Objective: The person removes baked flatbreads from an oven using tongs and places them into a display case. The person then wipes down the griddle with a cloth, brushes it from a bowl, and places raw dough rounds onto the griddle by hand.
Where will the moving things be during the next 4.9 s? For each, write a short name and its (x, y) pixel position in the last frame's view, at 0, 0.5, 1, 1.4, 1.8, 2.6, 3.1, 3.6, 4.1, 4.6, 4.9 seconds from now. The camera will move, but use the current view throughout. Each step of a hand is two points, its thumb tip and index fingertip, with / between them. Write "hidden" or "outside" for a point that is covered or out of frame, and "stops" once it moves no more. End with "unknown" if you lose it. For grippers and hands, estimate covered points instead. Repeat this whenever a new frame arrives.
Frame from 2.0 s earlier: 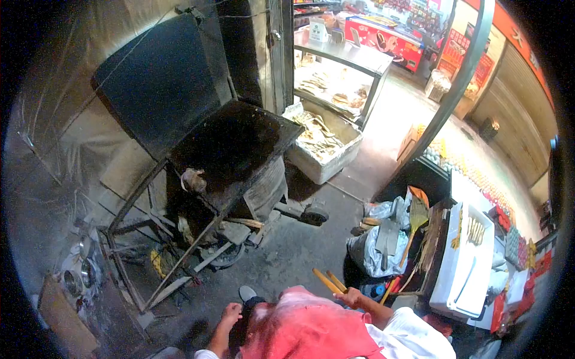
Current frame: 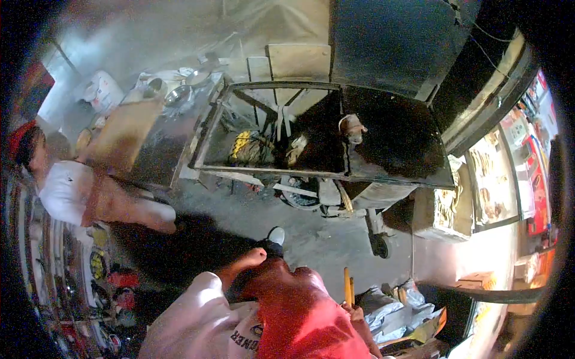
wooden tongs: (349, 292) (345, 294) (346, 287) (322, 273) (321, 243) (343, 160) (396, 185) (428, 157) (422, 152) (473, 205) (455, 230)
black griddle plate: (394, 135) (394, 135) (394, 135) (394, 135) (386, 139) (322, 129) (291, 127) (290, 135) stops
grey rag: (352, 127) (352, 127) (352, 127) (356, 126) (351, 127) (262, 121) (224, 126) hidden hidden hidden hidden
round baked flatbread: hidden hidden hidden hidden hidden (418, 141) (418, 141) (418, 141) (416, 139) (474, 182) (455, 211)
left hand: (266, 256)/(265, 255) (265, 249)/(265, 250) (331, 166)/(332, 163) (361, 138)/(366, 129) (362, 141)/(360, 137) (270, 131)/(266, 126) (232, 133)/(228, 140) (278, 248)/(275, 253) (287, 245)/(285, 248) (321, 240)/(322, 245) (359, 254)/(355, 257)
right hand: (347, 306)/(348, 307) (338, 310)/(340, 307) (337, 297)/(335, 303) (308, 277)/(310, 288) (305, 244)/(307, 257) (336, 170)/(344, 180) (395, 198)/(401, 200) (431, 165)/(437, 165) (422, 158)/(424, 151) (471, 211)/(469, 212) (456, 230)/(451, 234)

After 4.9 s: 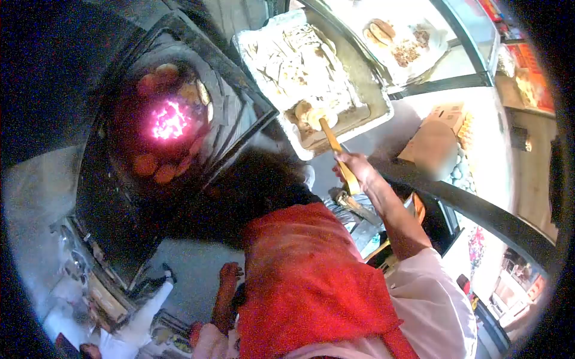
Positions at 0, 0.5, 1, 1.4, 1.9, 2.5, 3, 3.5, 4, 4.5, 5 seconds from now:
wooden tongs: (338, 153) (338, 153) (203, 210) (193, 96) (176, 87) (184, 85) (186, 86) (269, 82) (230, 94) (158, 84) (177, 91)
round baked flatbread: (189, 92) (189, 92) (189, 92) (189, 92) (189, 90) (194, 88) (192, 93) (253, 60) hidden hidden hidden
left hand: (235, 264)/(237, 264) (232, 274)/(233, 272) (200, 266)/(203, 263) (200, 272)/(208, 269) (213, 289)/(218, 286) (220, 280)/(224, 276) (212, 279)/(216, 279) (202, 268)/(211, 267) (206, 267)/(214, 264) (214, 280)/(219, 277) (197, 272)/(203, 266)
right hand: (338, 154)/(336, 160) (345, 164)/(331, 167) (208, 231)/(231, 218) (214, 106)/(209, 92) (185, 93)/(189, 75) (197, 85)/(191, 67) (198, 88)/(199, 75) (306, 113)/(302, 99) (253, 125)/(257, 93) (168, 92)/(157, 81) (186, 103)/(193, 89)

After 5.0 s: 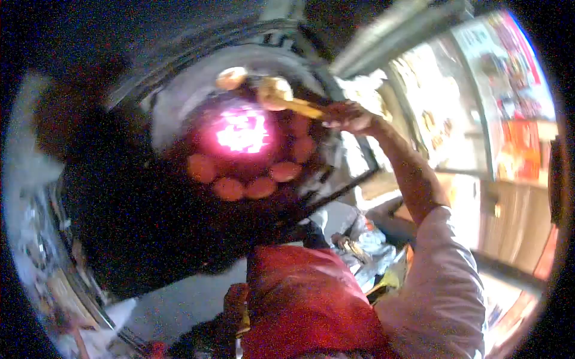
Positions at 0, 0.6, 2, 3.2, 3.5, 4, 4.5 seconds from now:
wooden tongs: (308, 109) (441, 158) (276, 76) (452, 186) (448, 173) (445, 184) (441, 195)
round baked flatbread: (275, 93) (439, 128) hidden (449, 128) (449, 128) hidden hidden
round baked flatbread: (231, 78) (231, 78) (231, 78) (404, 157) (427, 132) (428, 111) hidden
left hand: (244, 289)/(247, 284) (413, 163)/(407, 162) (264, 295)/(263, 293) (456, 157)/(446, 140) (457, 127)/(449, 118) (449, 109)/(445, 108) (445, 138)/(439, 143)
right hand: (322, 125)/(318, 114) (443, 166)/(436, 166) (290, 87)/(294, 72) (468, 204)/(457, 193) (460, 198)/(449, 193) (434, 239)/(420, 238) (454, 215)/(439, 214)

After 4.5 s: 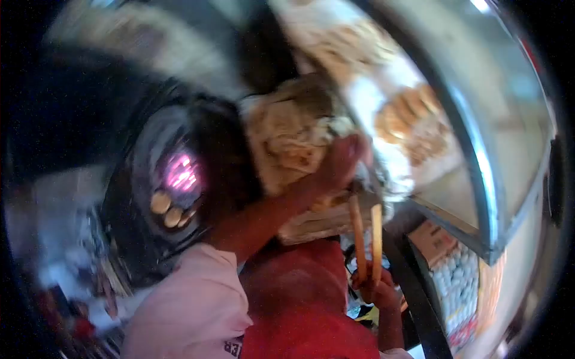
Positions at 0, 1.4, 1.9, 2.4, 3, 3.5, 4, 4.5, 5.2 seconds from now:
wooden tongs: (367, 244) (160, 215) (180, 215) (414, 125) (387, 135) (214, 240) (224, 187) (192, 198) (384, 182)
round baked flatbread: (161, 202) (152, 200) (158, 182) (422, 94) (406, 94) hidden hidden hidden hidden
round baked flatbread: (218, 153) (218, 153) (218, 153) (218, 153) (218, 153) (218, 153) (218, 153) (204, 164) (401, 104)
left hand: (366, 148)/(362, 156) (228, 298)/(231, 297) (225, 283)/(228, 280) (237, 276)/(239, 273) (244, 290)/(244, 283) (215, 272)/(220, 269) (216, 290)/(220, 286) (222, 293)/(226, 290) (227, 279)/(233, 275)
right hand: (372, 284)/(357, 270) (159, 216)/(164, 218) (180, 230)/(186, 230) (417, 117)/(404, 120) (387, 131)/(377, 137) (217, 267)/(226, 258) (237, 210)/(233, 202) (198, 209)/(193, 203) (383, 183)/(372, 188)

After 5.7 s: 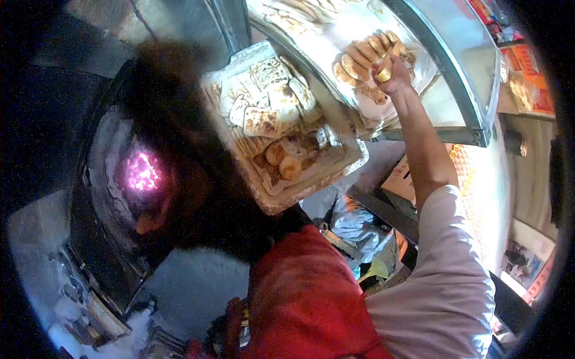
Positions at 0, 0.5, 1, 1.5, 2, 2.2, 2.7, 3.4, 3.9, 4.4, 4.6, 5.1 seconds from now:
wooden tongs: (385, 66) (226, 193) (164, 186) (164, 181) (158, 223) (146, 254) (134, 250) (142, 237) (153, 212) (125, 231) (130, 244) (154, 219)
round baked flatbread: (176, 174) (176, 174) (176, 174) (169, 179) (139, 198) (124, 224) (118, 227) (113, 241) stops
round baked flatbread: (170, 201) (170, 201) (170, 201) (170, 201) (170, 201) (170, 201) (170, 201) (147, 219) (156, 209) (128, 233) stops
left hand: (243, 307)/(240, 299) (217, 291)/(216, 287) (208, 304)/(212, 299) (220, 310)/(220, 305) (216, 303)/(216, 297) (198, 301)/(202, 296) (201, 307)/(204, 302) (195, 304)/(199, 299) (193, 306)/(198, 301) (201, 306)/(203, 300) (198, 306)/(201, 301) (180, 305)/(182, 297)
right hand: (391, 51)/(382, 58) (245, 217)/(250, 210) (177, 208)/(184, 197) (168, 194)/(179, 183) (166, 248)/(180, 240) (152, 279)/(163, 268) (133, 245)/(135, 250) (152, 245)/(138, 232) (160, 214)/(151, 206) (131, 243)/(121, 222) (133, 253)/(127, 234) (167, 227)/(157, 215)

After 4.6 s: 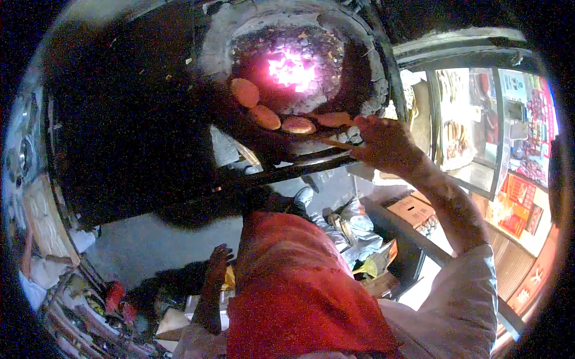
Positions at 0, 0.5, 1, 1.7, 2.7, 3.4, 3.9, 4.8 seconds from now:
wooden tongs: (341, 135) (332, 127) (421, 187) (445, 218) (446, 172) (403, 207) (310, 186) (335, 253)
round baked flatbread: (298, 126) (302, 123) (371, 161) (458, 197) (466, 158) (477, 169) stops
round baked flatbread: (265, 117) (265, 117) (265, 117) (265, 117) (265, 117) (265, 117) (265, 117) (279, 183)
left hand: (225, 251)/(226, 245) (253, 243)/(251, 233) (360, 156)/(364, 151) (466, 187)/(454, 182) (466, 141)/(454, 131) (303, 236)/(300, 228) (226, 272)/(226, 266) (253, 229)/(262, 202)
right hand: (350, 149)/(355, 122) (363, 146)/(359, 129) (451, 214)/(460, 198) (445, 238)/(439, 230) (449, 178)/(439, 174) (414, 243)/(402, 216) (335, 183)/(326, 201) (355, 288)/(338, 273)

